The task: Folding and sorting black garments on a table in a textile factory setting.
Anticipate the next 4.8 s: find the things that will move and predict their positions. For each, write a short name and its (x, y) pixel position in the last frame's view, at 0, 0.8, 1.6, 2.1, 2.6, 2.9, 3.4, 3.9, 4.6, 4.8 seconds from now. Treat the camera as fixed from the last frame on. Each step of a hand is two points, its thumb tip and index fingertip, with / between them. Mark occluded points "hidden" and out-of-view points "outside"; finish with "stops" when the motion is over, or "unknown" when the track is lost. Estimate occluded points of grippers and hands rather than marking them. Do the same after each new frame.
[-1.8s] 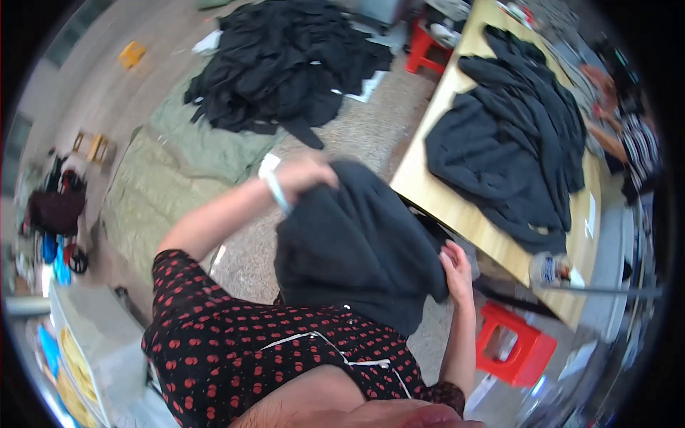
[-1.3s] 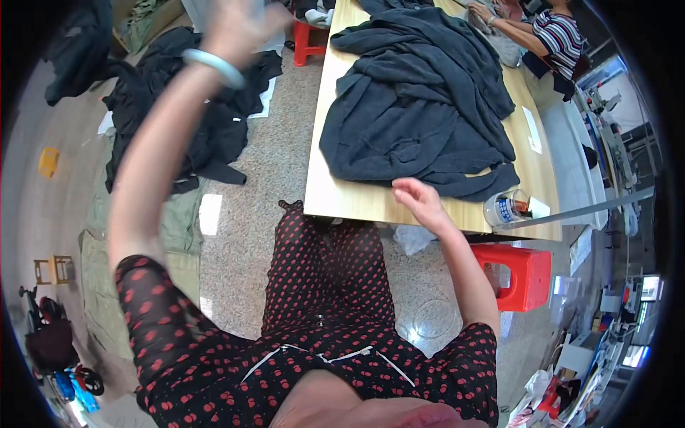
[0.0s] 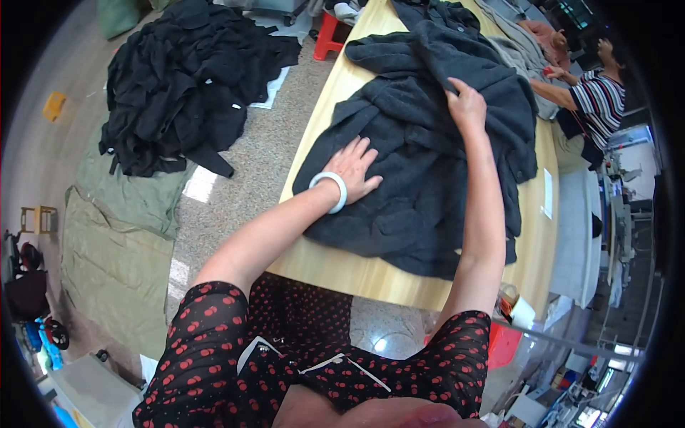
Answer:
black buttoned garment: (476, 73) hidden hidden outside outside (414, 418) outside (264, 376) (309, 358) (304, 359)
left hand: (379, 180)/(376, 152) (447, 189)/(484, 170) (383, 328)/(410, 322) outside unknown
right hand: (450, 87)/(455, 78) (286, 371)/(314, 365) (367, 422)/(366, 407) outside outside unknown

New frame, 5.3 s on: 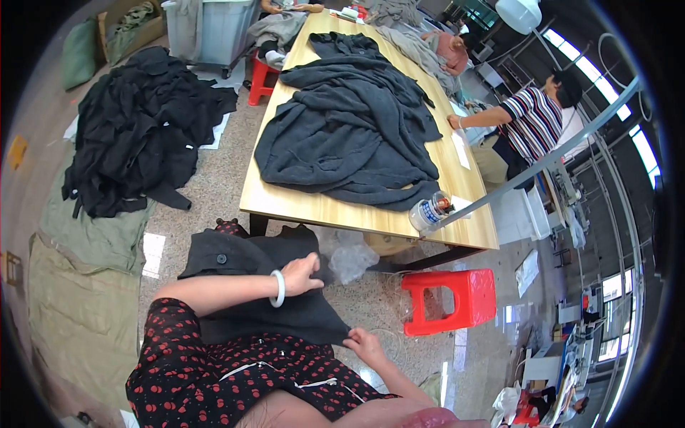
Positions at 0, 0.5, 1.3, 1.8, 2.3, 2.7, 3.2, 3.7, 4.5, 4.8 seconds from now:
black buttoned garment: (262, 300) (262, 304) (241, 297) (252, 296) (253, 294) (251, 300) (250, 300) (250, 300) (243, 288) (251, 293)
left hand: (322, 284)/(312, 270) (338, 258)/(335, 251) (323, 267)/(320, 261) (309, 285)/(313, 265) (309, 241)/(304, 238) (320, 247)/(313, 251) (320, 254)/(313, 258) (319, 276)/(310, 268) (314, 276)/(312, 271) (319, 286)/(320, 278)
right hand: (347, 338)/(354, 335) (365, 306)/(356, 298) (336, 265)/(334, 261) (343, 263)/(338, 256) (333, 268)/(327, 261) (328, 265)/(324, 258) (327, 268)/(327, 255) (328, 273)/(327, 263) (334, 279)/(333, 272) (336, 282)/(334, 277)

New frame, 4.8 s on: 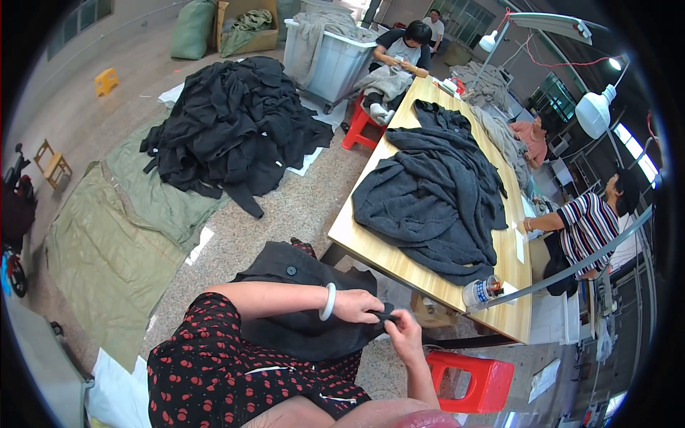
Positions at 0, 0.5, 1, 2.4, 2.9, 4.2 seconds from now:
black buttoned garment: (308, 308) (303, 303) (304, 296) (348, 312) (316, 318) (311, 292)
left hand: (374, 322)/(376, 316) (387, 314)/(388, 304) (355, 321)/(353, 313) (319, 302)/(322, 293) (327, 311)/(320, 308) (351, 320)/(344, 319)
right hand: (386, 325)/(386, 320) (399, 316)/(396, 310) (421, 303)/(418, 299) (465, 321)/(462, 314) (354, 327)/(359, 316) (352, 329)/(355, 322)

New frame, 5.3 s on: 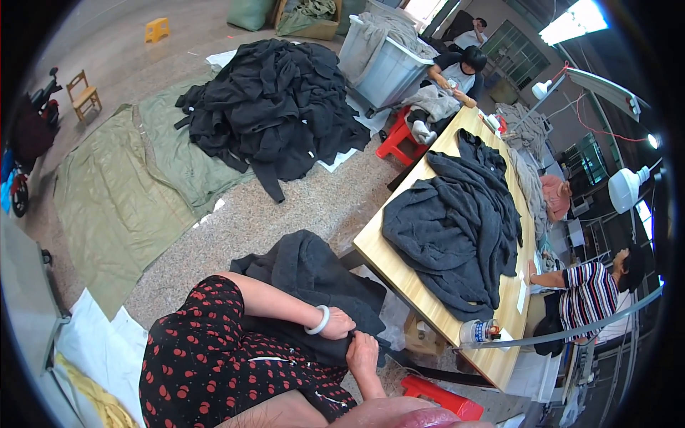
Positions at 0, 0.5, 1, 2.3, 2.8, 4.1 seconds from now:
black buttoned garment: (310, 289) (306, 309) (314, 308) (310, 297) (308, 295) (302, 303)
left hand: (344, 332)/(342, 329) (358, 336)/(358, 327) (331, 302)/(320, 300) (333, 314)/(325, 311) (324, 321)/(319, 314) (298, 279)/(296, 277)
right hand: (354, 340)/(355, 334) (382, 339)/(384, 332) (345, 322)/(349, 314) (330, 322)/(336, 317) (331, 323)/(334, 317) (332, 307)/(333, 302)

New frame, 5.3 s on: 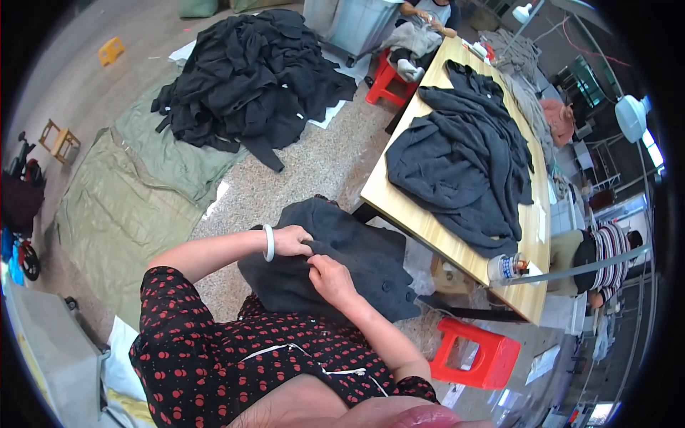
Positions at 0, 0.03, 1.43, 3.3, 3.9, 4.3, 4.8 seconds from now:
black buttoned garment: hidden hidden hidden (483, 143) (483, 143) (483, 143) (472, 117)
right hand: (314, 269)/(312, 266) (314, 268)/(313, 264) (322, 269)/(321, 269) (456, 217)/(455, 214) (499, 177)/(515, 181) (495, 124)/(497, 124) (478, 121)/(480, 112)

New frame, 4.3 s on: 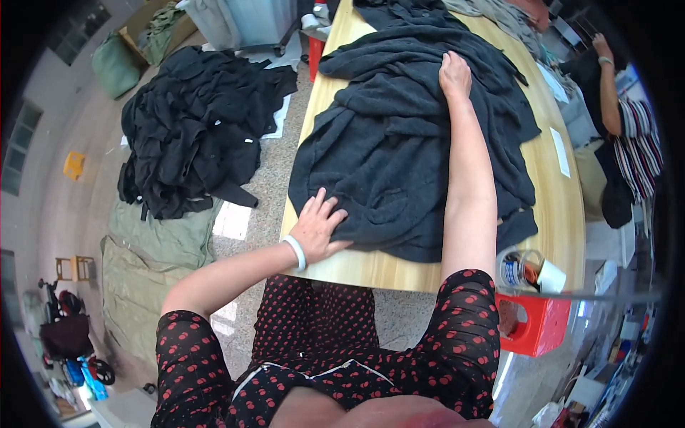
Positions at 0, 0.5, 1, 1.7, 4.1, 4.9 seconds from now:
black buttoned garment: (433, 62) (415, 58) (418, 53) (283, 321) (310, 369) (262, 337)
left hand: (347, 244)/(344, 213) (346, 255)/(347, 217) (352, 243)/(349, 210) (391, 130)/(341, 90) (159, 318)/(153, 308) (163, 315)/(166, 308)
right hand: (445, 56)/(450, 53) (423, 59)/(423, 45) (434, 60)/(438, 57) outside/(368, 424) (441, 349)/(447, 341) (236, 342)/(239, 327)

